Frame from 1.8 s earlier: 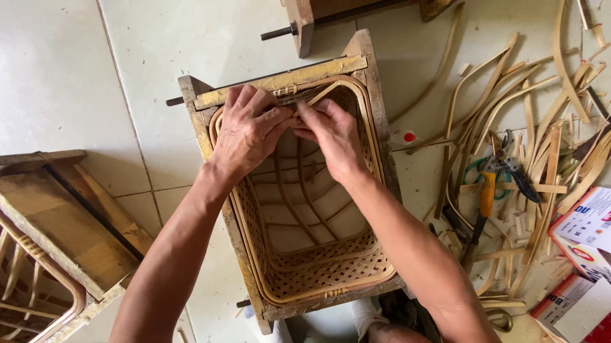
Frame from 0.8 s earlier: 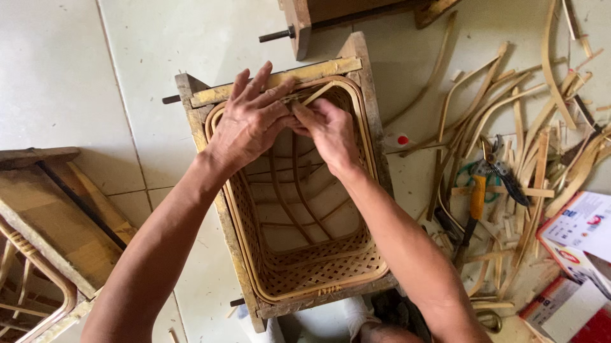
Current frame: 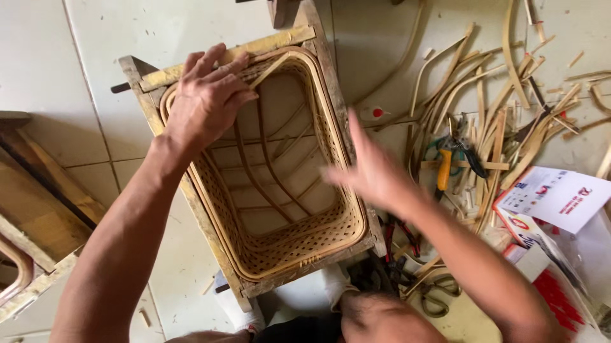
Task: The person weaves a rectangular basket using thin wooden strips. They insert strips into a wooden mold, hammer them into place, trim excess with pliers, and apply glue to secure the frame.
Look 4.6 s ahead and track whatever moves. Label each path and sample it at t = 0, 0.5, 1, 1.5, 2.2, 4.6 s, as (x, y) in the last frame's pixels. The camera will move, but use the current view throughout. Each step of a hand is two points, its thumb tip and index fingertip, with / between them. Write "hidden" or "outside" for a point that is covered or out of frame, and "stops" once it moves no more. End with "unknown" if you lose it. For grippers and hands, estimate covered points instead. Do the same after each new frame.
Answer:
wooden mold with woven basket: (265, 160) (257, 156) (266, 154) (255, 169) stops
dark metal hammer: hidden (380, 269) (380, 269) (399, 244) (336, 274) (275, 239)
wooden rim strip loop: (260, 79) (256, 73) (251, 69) (246, 65) hidden hidden
left hand: (252, 93)/(245, 91) (246, 82)/(235, 90) (244, 80)/(232, 85) (239, 83)/(226, 84) (230, 87)/(232, 91) unknown
right hand: (331, 176)/(360, 118) (354, 253)/(337, 223) (402, 232)/(412, 216) (389, 263)/(395, 257) (360, 282)/(354, 258) (297, 255)/(294, 229)

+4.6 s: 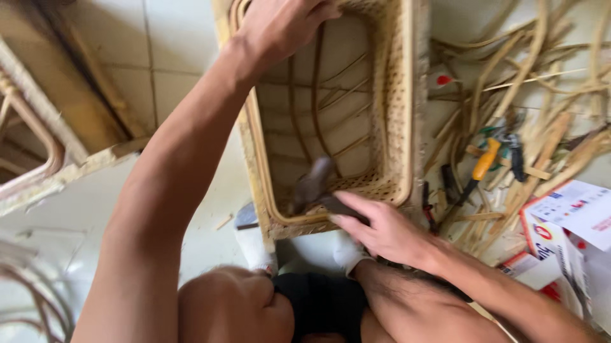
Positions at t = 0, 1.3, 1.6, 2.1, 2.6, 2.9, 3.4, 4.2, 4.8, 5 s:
dark metal hammer: (323, 194) (437, 126) (432, 163) (447, 231) (416, 241) stops
wooden rim strip loop: hidden (337, 6) (339, 10) (336, 14) (341, 4) (339, 1) (336, 19) (330, 22) (316, 24) (318, 19)
right hand: (346, 215)/(344, 189) (436, 148)/(426, 133) (433, 188)/(436, 164) (447, 239)/(448, 233) (455, 245)/(457, 240) (472, 210)/(471, 196) (260, 120)/(259, 102) (251, 131)/(254, 125) stops

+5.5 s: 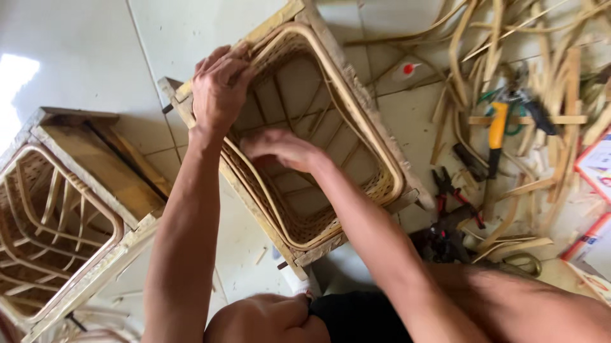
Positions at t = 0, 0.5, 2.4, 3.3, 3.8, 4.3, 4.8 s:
curved wooden rib strip: hidden hidden hidden (522, 124) (348, 125) (334, 125) (330, 128)
wooden rim strip loop: (260, 57) (264, 58) (261, 50) (240, 67) (234, 65) (234, 59) (238, 49)
left hand: (254, 69)/(246, 64) (261, 74)/(250, 49) (241, 69)/(244, 60) (225, 82)/(229, 73) (224, 78)/(225, 73) (235, 73)/(228, 56) (219, 71)/(234, 52)
right hand: (256, 144)/(253, 142) (358, 90)/(333, 85) outside (551, 32)/(539, 29) (295, 38)/(295, 58) (262, 69)/(255, 55) (253, 81)/(249, 72)

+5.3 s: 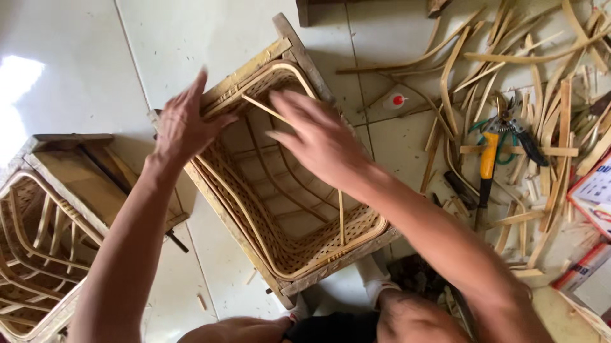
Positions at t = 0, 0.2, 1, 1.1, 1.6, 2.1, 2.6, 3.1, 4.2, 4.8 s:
wooden mold with woven basket: (284, 170) (277, 166) (284, 149) (289, 149) (296, 156) (294, 152) (299, 158) (303, 142) (296, 136) (296, 145)
dark metal hammer: (429, 253) (429, 253) (429, 253) (429, 253) (430, 234) (365, 213) (233, 171) (220, 151) (171, 172) (174, 126)
left hand: (233, 108)/(218, 78) (226, 111)/(197, 109) (204, 128)/(182, 142) (204, 135)/(184, 147) (207, 143)/(188, 158) (209, 150)/(188, 160) (212, 152)/(194, 162) (208, 151)/(195, 160) (221, 136)/(214, 129) (205, 141)/(192, 141)
right hand: (276, 132)/(275, 95) (391, 222)/(396, 200) (425, 155)/(428, 138) (432, 157)/(447, 141) (436, 226)/(457, 227) (590, 199)/(571, 201) (256, 160)/(233, 177) (235, 146)/(216, 162) (194, 190)/(205, 182) (188, 139)/(208, 140)

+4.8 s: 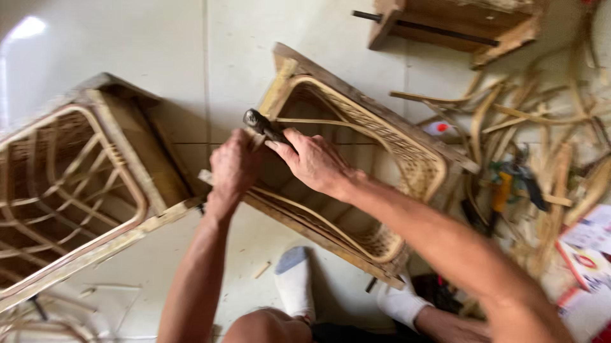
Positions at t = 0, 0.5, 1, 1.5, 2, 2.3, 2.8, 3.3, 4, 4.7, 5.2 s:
wooden mold with woven basket: (342, 167) (331, 166) (319, 169) (321, 160) (331, 165) (318, 161) (321, 166) (328, 167) (328, 167) (328, 167) (324, 178)
dark metal hammer: (265, 127) (491, 260) (429, 245) (423, 248) (423, 248) (423, 248) (423, 248) hidden hidden hidden hidden
curved wooden rib strip: (549, 120) (549, 120) (549, 120) (527, 117) (539, 177) (357, 158) (348, 164) (349, 172) (346, 170) (338, 164) (329, 171)
left hand: (257, 146)/(245, 144) (299, 202)/(315, 180) (312, 255)/(323, 226) (319, 260)/(325, 222) (284, 171)/(272, 143) (245, 161)/(226, 143) (245, 159)/(227, 141) (243, 156)/(234, 133) (243, 159)/(254, 137) (248, 156)/(257, 133) (247, 162)/(199, 129)
right hand: (273, 141)/(284, 146) (487, 277)/(488, 273) (423, 268)/(430, 261) (501, 114)/(511, 106) (553, 89)/(552, 80) (292, 133)/(279, 120) (290, 140)/(278, 125) (284, 147)/(273, 138) (283, 153)/(272, 143) (284, 148)/(272, 142) (350, 160)/(349, 153)

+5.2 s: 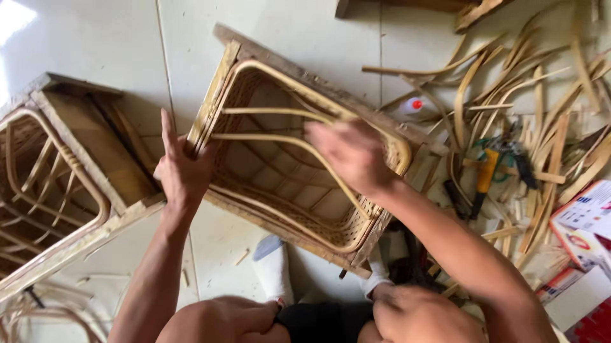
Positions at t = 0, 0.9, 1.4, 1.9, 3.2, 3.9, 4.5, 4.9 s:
dark metal hammer: hidden hidden hidden hidden (247, 45) (231, 47) (283, 22) (405, 90)
curved wooden rib strip: (307, 113) (320, 124) stops
left hand: (215, 143)/(157, 111) (309, 116)/(318, 93) (313, 111)/(314, 99) (312, 113)/(311, 105) (318, 116)/(322, 104) (317, 115)/(321, 102) (310, 122)/(314, 104) (297, 110)/(311, 85)
right hand: (311, 139)/(310, 131) (348, 111)/(334, 115) (352, 120)/(336, 116) (445, 210)/(448, 204) (269, 57)/(263, 46) (253, 61)/(238, 44) (300, 43)/(301, 26) (417, 118)/(412, 123)

